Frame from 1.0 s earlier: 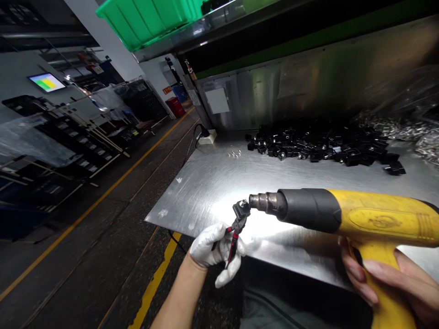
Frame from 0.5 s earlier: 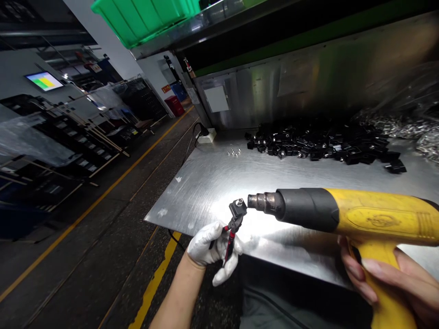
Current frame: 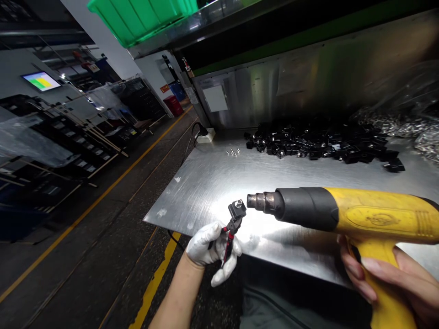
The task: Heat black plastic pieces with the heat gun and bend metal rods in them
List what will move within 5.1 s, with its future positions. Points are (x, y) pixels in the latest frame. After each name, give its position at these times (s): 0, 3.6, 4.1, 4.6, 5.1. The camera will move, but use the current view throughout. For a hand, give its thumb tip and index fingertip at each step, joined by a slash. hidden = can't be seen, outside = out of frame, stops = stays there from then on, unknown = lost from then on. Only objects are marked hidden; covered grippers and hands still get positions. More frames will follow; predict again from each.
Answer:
red and black pliers: (230, 238) (241, 212) stops
black plastic piece with metal rod: (237, 208) (240, 192) stops
left hand: (220, 224)/(238, 254) (233, 211)/(249, 212) (234, 212)/(250, 213) stops

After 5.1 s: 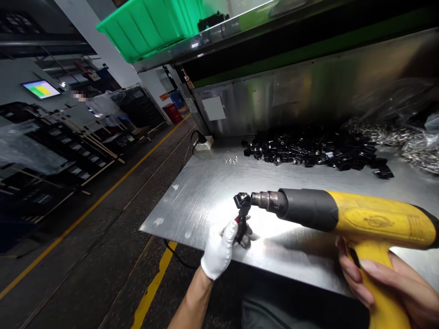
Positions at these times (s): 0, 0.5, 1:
left hand: (236, 219)/(250, 220) (237, 221)/(251, 223) (238, 222)/(252, 229)

